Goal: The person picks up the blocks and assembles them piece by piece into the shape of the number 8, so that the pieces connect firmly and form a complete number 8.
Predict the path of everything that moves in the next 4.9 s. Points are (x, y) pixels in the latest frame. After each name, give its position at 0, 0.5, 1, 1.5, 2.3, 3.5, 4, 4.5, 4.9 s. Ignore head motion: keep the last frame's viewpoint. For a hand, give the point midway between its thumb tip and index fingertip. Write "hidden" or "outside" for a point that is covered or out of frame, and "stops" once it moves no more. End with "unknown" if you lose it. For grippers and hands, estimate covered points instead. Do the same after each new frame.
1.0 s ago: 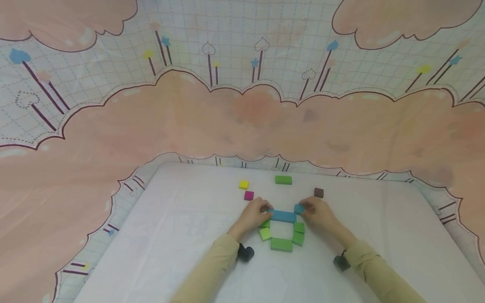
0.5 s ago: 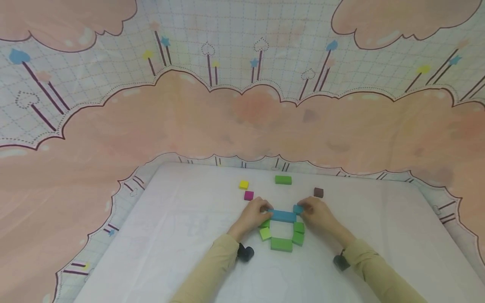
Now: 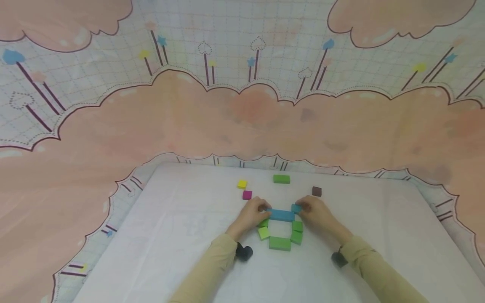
left hand: (266, 211) (266, 209) (262, 207) (254, 203) (241, 194) stops

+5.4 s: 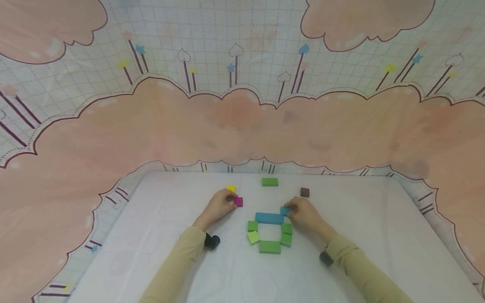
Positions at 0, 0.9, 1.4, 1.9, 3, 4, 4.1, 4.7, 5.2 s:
magenta cube block: (238, 202) (248, 203) (254, 205) stops
left hand: (232, 202) (242, 203) (247, 204) stops
right hand: (282, 210) (281, 211) (281, 211) (282, 211) (282, 211) (281, 211) (281, 211) (285, 209) (294, 204)

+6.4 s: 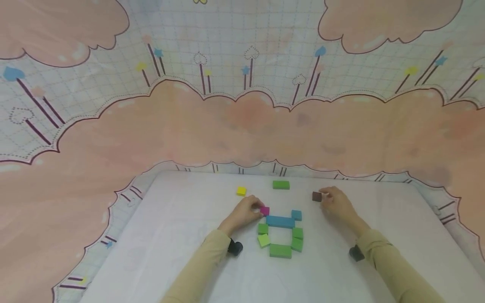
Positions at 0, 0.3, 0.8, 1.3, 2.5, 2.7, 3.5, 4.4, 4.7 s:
brown cube block: (317, 196) (317, 196) (317, 196) (316, 196) (316, 200) (315, 201) (306, 199) (297, 201) (296, 202)
right hand: (316, 196) (315, 193) (313, 195) (314, 195) (313, 200) (312, 201) (303, 199) (293, 200) (292, 201)

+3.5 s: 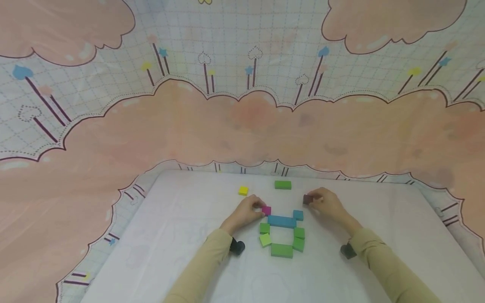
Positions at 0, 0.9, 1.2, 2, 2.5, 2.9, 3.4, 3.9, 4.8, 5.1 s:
brown cube block: (308, 199) (299, 201) (298, 202) (296, 204) stops
right hand: (304, 199) (295, 199) (293, 201) (292, 203) stops

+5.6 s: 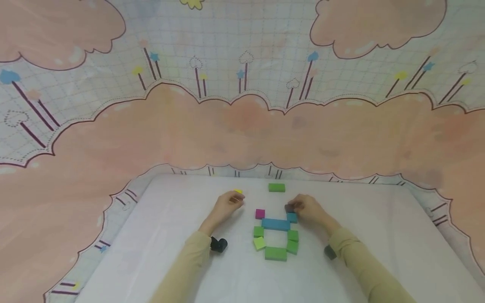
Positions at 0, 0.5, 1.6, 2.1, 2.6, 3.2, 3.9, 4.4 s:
yellow cube block: (238, 193) (238, 193) (237, 194) (237, 194) (237, 195) (241, 197) (249, 199) (253, 200)
left hand: (238, 200) (232, 193) (231, 193) (231, 193) (231, 194) (235, 196) (242, 199) (247, 200)

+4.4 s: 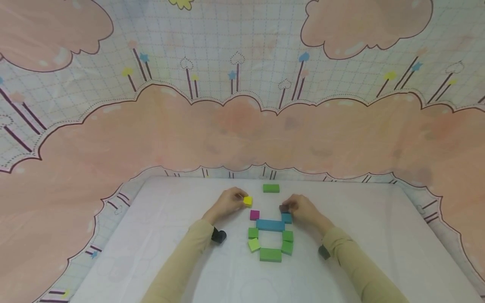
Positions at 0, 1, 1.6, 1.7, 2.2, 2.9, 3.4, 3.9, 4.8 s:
yellow cube block: (248, 201) (254, 203) (257, 204) stops
right hand: (281, 208) (281, 208) (281, 208) (281, 208) (281, 208) (281, 208) (281, 208) (281, 207) (281, 196)

